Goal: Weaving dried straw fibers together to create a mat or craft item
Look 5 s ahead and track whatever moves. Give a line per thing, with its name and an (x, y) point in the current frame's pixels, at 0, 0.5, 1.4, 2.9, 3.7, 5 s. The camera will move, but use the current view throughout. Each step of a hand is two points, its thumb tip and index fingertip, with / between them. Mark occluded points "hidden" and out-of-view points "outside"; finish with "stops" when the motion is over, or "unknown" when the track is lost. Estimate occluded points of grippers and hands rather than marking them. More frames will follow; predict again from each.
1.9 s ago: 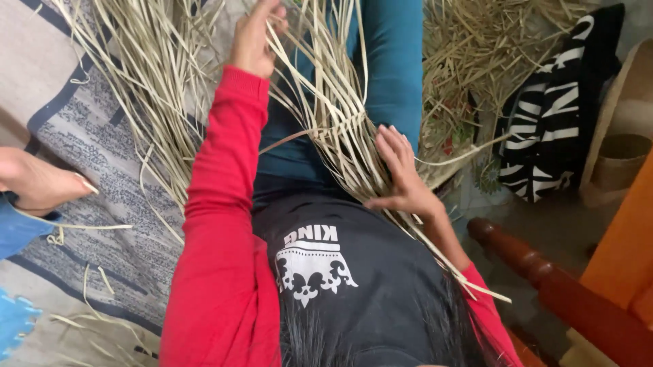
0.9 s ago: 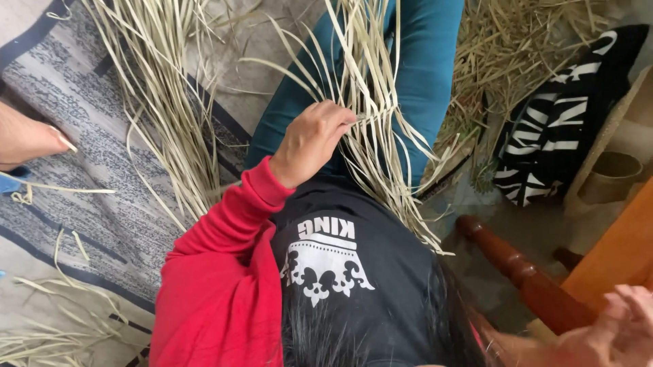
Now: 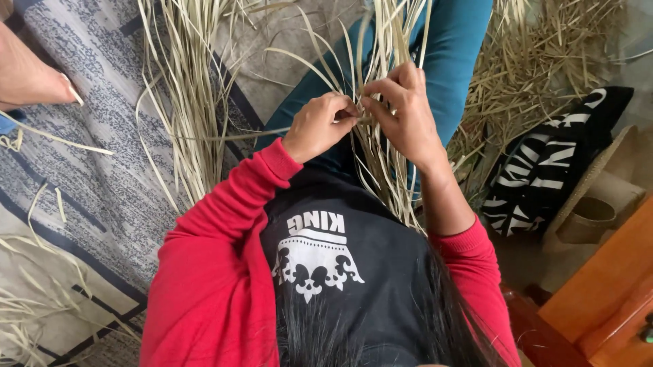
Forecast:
partly woven straw piece: (380, 110) (386, 115) (385, 117) (392, 115) (395, 112) (393, 109)
left hand: (354, 119)/(355, 117) (359, 120)/(357, 120) (361, 123)/(360, 123) (374, 120)/(367, 128) (374, 111)/(370, 112) (397, 65)/(376, 82)
right hand: (362, 100)/(370, 91) (365, 151)/(364, 145) (369, 118)/(374, 108) (381, 104)/(388, 108) (396, 135)/(401, 134) (394, 175)/(410, 147)

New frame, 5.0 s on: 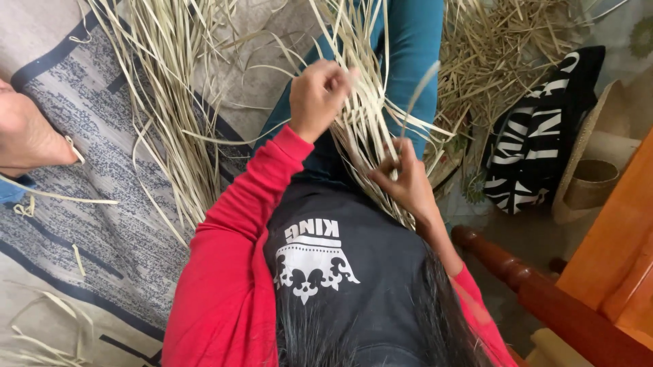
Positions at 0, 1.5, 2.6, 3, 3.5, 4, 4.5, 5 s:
partly woven straw piece: (362, 114) (362, 115) (342, 121) (342, 121) (342, 121) (358, 120) (363, 112) (364, 103)
single straw strip: hidden hidden hidden hidden outside outside (462, 73) (414, 168)
left hand: (354, 74)/(338, 93) (342, 120)/(346, 117) outside outside (486, 62)/(483, 64) (416, 161)/(405, 158) (407, 154)/(392, 153) (390, 206)/(377, 209)
right hand: (374, 176)/(385, 147) (342, 152)/(402, 103) (421, 145)/(458, 101) (431, 145)/(454, 111) (445, 150)/(484, 119) (420, 163)/(424, 152) (404, 150)/(407, 146) (444, 126)/(438, 129)

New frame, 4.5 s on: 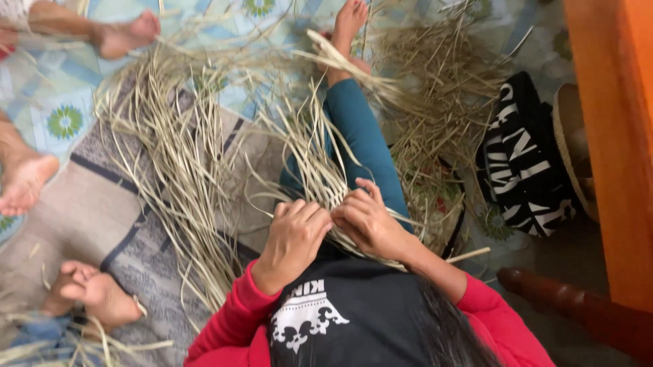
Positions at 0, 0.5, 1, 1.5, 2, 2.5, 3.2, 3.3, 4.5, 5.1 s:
single straw strip: (329, 166) (333, 231) (266, 102) (313, 133) (364, 126) (382, 174) hidden hidden hidden hidden
left hand: (334, 224)/(324, 227) (295, 262)/(294, 267) (262, 136)/(268, 137) (305, 158)/(309, 157) (327, 173)/(326, 170) (289, 208)/(293, 211) (333, 185)/(332, 188) (335, 185)/(334, 188) (322, 197)/(316, 195) (325, 194)/(320, 195)
right hand: (335, 222)/(335, 218) (361, 193)/(359, 197) (362, 154)/(354, 138) (318, 175)/(308, 155) (373, 138)/(365, 135) (511, 139)/(510, 135) (345, 175)/(340, 168) (337, 178)/(334, 176) (334, 188)/(337, 184) (325, 190)/(326, 185)

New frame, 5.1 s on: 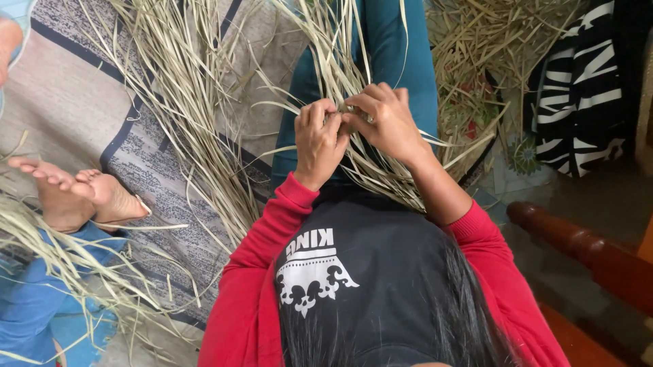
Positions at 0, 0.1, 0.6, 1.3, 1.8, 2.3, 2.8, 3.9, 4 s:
partly woven straw piece: (349, 120) (349, 119) (353, 123) (355, 127) (355, 128) (357, 130) stops
right hand: (349, 116)/(350, 109) (348, 119)/(353, 116) (354, 136)/(355, 139) (373, 121)/(380, 112) (356, 138)/(356, 134) (378, 118)/(370, 113) (356, 120)/(359, 117) (356, 140)/(365, 138) (358, 141)/(362, 138)

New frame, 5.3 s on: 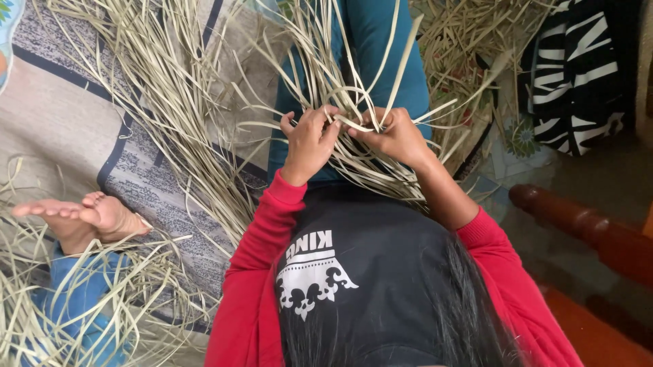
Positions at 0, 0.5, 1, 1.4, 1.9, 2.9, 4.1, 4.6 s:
left hand: (337, 121)/(337, 116) (345, 119)/(336, 131) (347, 121)/(340, 126) (348, 127)/(344, 124) (358, 123)/(351, 122) (358, 124)/(341, 140) (361, 121)/(344, 132) (366, 126)/(352, 131)
right hand: (354, 137)/(362, 137) (364, 123)/(370, 111) (358, 140)/(360, 138) (353, 140)/(356, 137) (361, 145)/(372, 118) (347, 107)/(367, 118) (360, 136)/(364, 131) (370, 103)/(371, 96)

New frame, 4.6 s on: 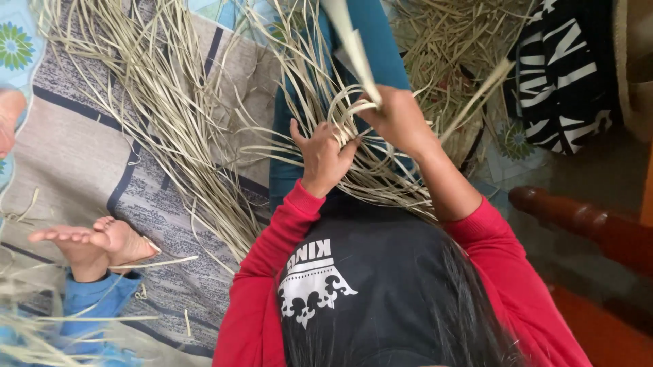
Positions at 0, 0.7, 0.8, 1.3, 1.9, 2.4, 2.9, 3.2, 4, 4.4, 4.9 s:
partly woven straw piece: (349, 143) (348, 139) (348, 139) (347, 140) (348, 142) (349, 143) (350, 141) (350, 143) (351, 140) (341, 144) (335, 143)
left hand: (360, 135)/(346, 140) (350, 123)/(340, 120) (347, 125)/(339, 122) (348, 124)/(339, 125) (345, 124)/(338, 124) (356, 125)/(352, 124) (352, 124)/(344, 132) (358, 127)/(355, 126) (358, 122)/(352, 119) (262, 46)/(270, 50) (330, 160)/(309, 147)
right hand: (361, 113)/(362, 107) (357, 142)/(363, 141) (357, 142)/(367, 143) (362, 137)/(365, 132) (353, 146)/(359, 144) (362, 143)/(361, 134) (370, 145)/(374, 138) (483, 120)/(508, 108) (373, 160)/(383, 122) (387, 174)/(379, 147) (359, 155)/(351, 142)

